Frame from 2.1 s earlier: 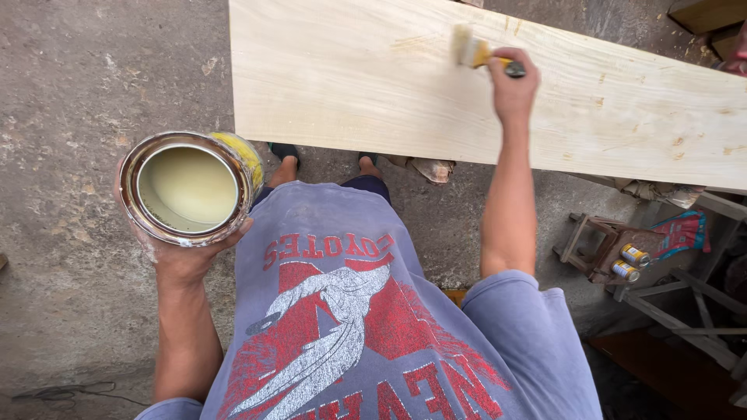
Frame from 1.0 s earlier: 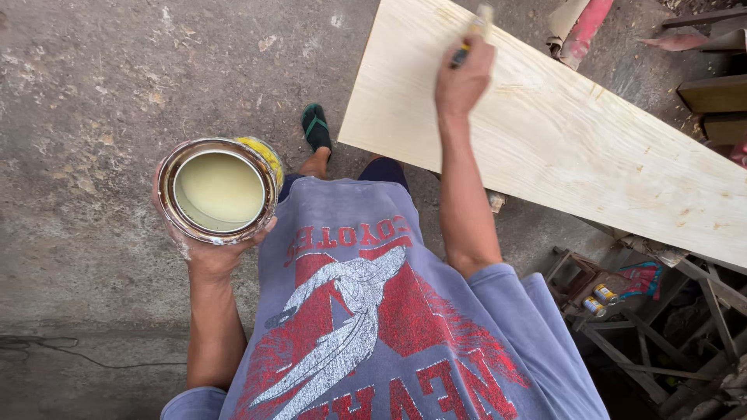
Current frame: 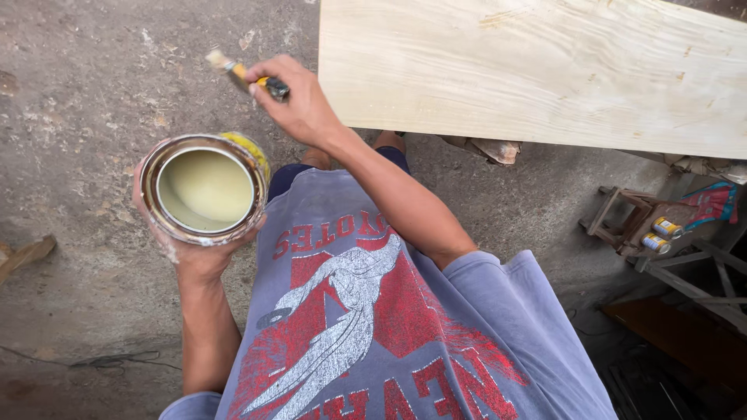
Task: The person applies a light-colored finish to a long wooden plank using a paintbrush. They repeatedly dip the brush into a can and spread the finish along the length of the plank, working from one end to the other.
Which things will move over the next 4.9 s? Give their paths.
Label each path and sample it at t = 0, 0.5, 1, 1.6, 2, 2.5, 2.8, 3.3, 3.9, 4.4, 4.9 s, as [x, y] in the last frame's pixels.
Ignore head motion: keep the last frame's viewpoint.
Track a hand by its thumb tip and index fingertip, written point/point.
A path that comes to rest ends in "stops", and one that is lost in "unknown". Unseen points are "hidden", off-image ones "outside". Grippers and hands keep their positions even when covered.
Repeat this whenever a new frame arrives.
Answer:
open yellow-labeled can of finish: [205, 188] [212, 181] [225, 169] [244, 174] [330, 161] [446, 185] [502, 207] [480, 222] [500, 241] [539, 257] [556, 266]
yellow-handled paintbrush: [247, 75] [500, 79] [594, 131] [490, 146] [451, 149] [622, 120] [576, 97] [475, 95] [666, 95] [617, 235] [640, 229]
left hand: [265, 220]/[147, 170] [265, 216]/[157, 167] [278, 212]/[197, 151] [293, 223]/[252, 162] [356, 213]/[326, 144] [460, 229]/[438, 177] [516, 247]/[491, 205] [498, 255]/[467, 220] [515, 261]/[501, 225] [539, 280]/[530, 243] [555, 286]/[554, 253]
right hand: [265, 87]/[265, 76] [489, 90]/[494, 81] [584, 118]/[585, 113] [495, 153]/[495, 145] [459, 168]/[462, 156] [617, 118]/[634, 108] [583, 101]/[582, 96] [486, 98]/[483, 90] [658, 100]/[671, 91] [616, 236]/[620, 234] [640, 235]/[640, 229]

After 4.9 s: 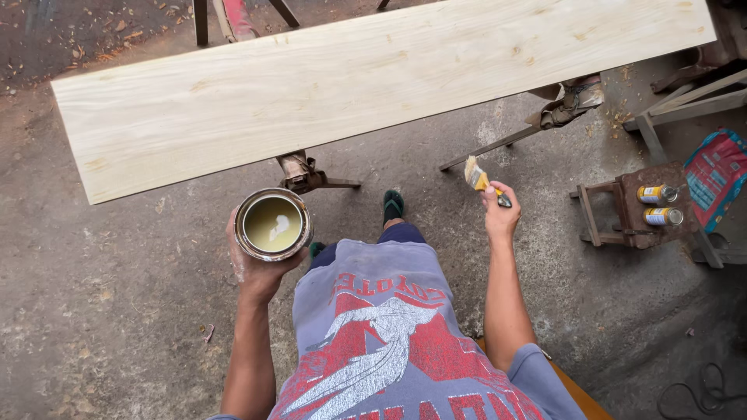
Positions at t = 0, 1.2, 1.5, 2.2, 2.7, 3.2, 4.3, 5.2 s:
open yellow-labeled can of finish: [273, 224] [352, 92] [345, 143] [304, 251] [222, 341] [84, 331] outside outside
yellow-handled paintbrush: [486, 184] [426, 100] [571, 16] [343, 124] [255, 172] [23, 303] outside [154, 67]
left hand: [308, 253]/[249, 208] [391, 119]/[342, 83] [391, 154]/[335, 139] [345, 247]/[270, 259] [265, 335]/[186, 357] [140, 318]/[24, 358] outside outside
right hand: [486, 189]/[489, 185] [440, 109]/[438, 103] [568, 11]/[573, 11] [343, 119]/[340, 116] [256, 166]/[252, 152] [29, 291]/[2, 286] outside [153, 59]/[165, 60]

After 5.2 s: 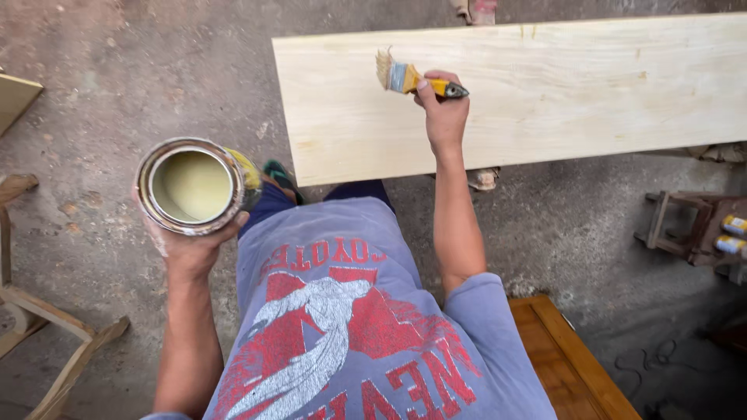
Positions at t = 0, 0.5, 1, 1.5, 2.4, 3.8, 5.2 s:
open yellow-labeled can of finish: [195, 186] [178, 159] [146, 161] [115, 179] [145, 162] [243, 176] [196, 178]
yellow-handled paintbrush: [418, 82] [462, 80] [456, 59] [295, 49] [495, 45] [363, 134] [321, 171]
left hand: [249, 219]/[157, 177] [235, 189]/[144, 137] [203, 196]/[135, 143] [172, 215]/[66, 165] [205, 202]/[136, 145] [284, 207]/[191, 148] [241, 211]/[134, 151]
right hand: [425, 77]/[429, 73] [459, 88]/[460, 84] [456, 59]/[460, 56] [294, 46]/[298, 43] [501, 47]/[504, 43] [365, 137]/[368, 124] [327, 169]/[331, 155]

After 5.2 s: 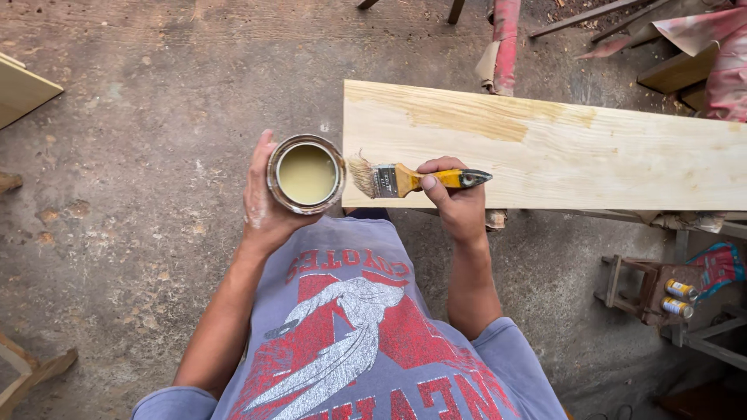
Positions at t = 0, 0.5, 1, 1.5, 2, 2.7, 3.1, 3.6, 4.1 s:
open yellow-labeled can of finish: [306, 174] [298, 158] [304, 164] [265, 198] [241, 227] [228, 227] [220, 218] [213, 210] [238, 209]
yellow-handled paintbrush: [414, 180] [538, 171] [512, 156] [407, 138] [385, 114] [373, 116] [365, 179] [364, 214] [373, 218]
left hand: [329, 209]/[271, 142] [331, 196]/[265, 142] [346, 199]/[293, 150] [311, 223]/[237, 193] [292, 251]/[200, 229] [277, 249]/[185, 221] [267, 248]/[181, 201] [249, 251]/[177, 191] [274, 250]/[206, 188]
right hand: [423, 178]/[424, 168] [535, 168]/[539, 167] [510, 156]/[512, 152] [409, 145]/[411, 136] [386, 128]/[385, 119] [372, 134]/[369, 126] [369, 194]/[366, 183] [370, 219]/[376, 214] [379, 223]/[383, 215]

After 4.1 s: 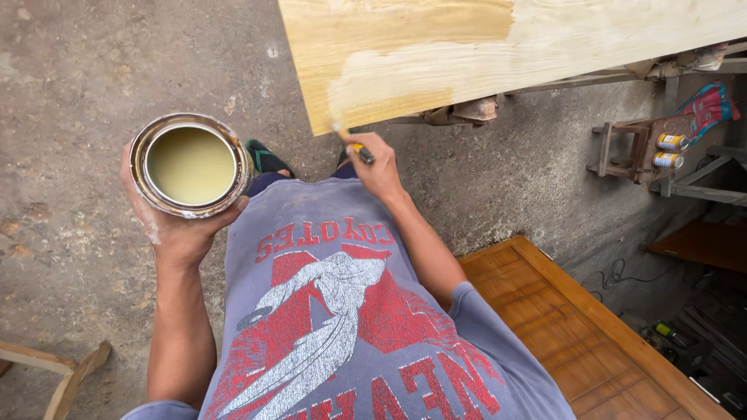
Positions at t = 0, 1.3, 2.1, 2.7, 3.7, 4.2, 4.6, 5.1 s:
open yellow-labeled can of finish: [190, 166] [414, 104] [390, 97] [331, 86] [245, 103] [211, 110] [217, 110] [254, 97]
yellow-handled paintbrush: [353, 142] [467, 96] [469, 93] [520, 83] [384, 112] [342, 113] [346, 82] [500, 60]
left hand: [250, 202]/[141, 149] [419, 138]/[393, 64] [397, 136]/[364, 61] [370, 126]/[298, 58] [301, 143]/[198, 90] [267, 153]/[162, 89] [276, 154]/[178, 87] [307, 140]/[210, 72]
right hand: [361, 146]/[362, 137] [465, 94]/[470, 84] [474, 86]/[475, 83] [525, 83]/[527, 80] [396, 115]/[398, 107] [348, 123]/[351, 114] [350, 94]/[352, 83] [500, 62]/[504, 59]

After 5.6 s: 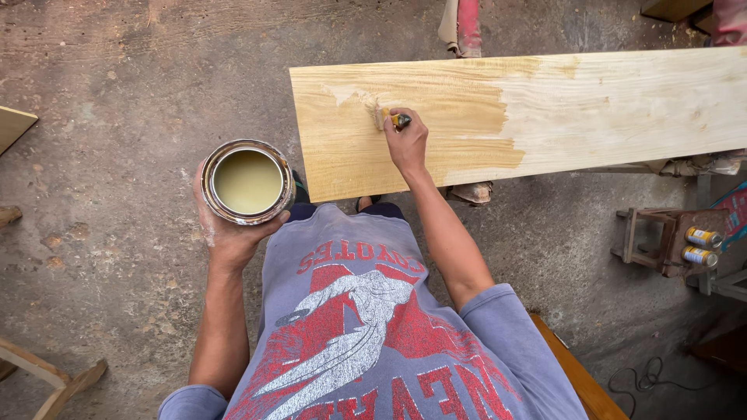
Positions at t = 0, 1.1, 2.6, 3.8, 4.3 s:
open yellow-labeled can of finish: [247, 182] [247, 174] [365, 221] [606, 303] [651, 292]
yellow-handled paintbrush: [389, 118] [443, 139] [448, 211] [693, 351] [711, 313]
left hand: [291, 216]/[212, 160] [289, 210]/[212, 151] [387, 253]/[346, 194] [590, 323]/[618, 279] [630, 310]/[667, 267]
right hand: [385, 117]/[391, 114] [442, 141]/[445, 138] [447, 210]/[450, 201] [700, 351]/[699, 345] [709, 310]/[713, 307]

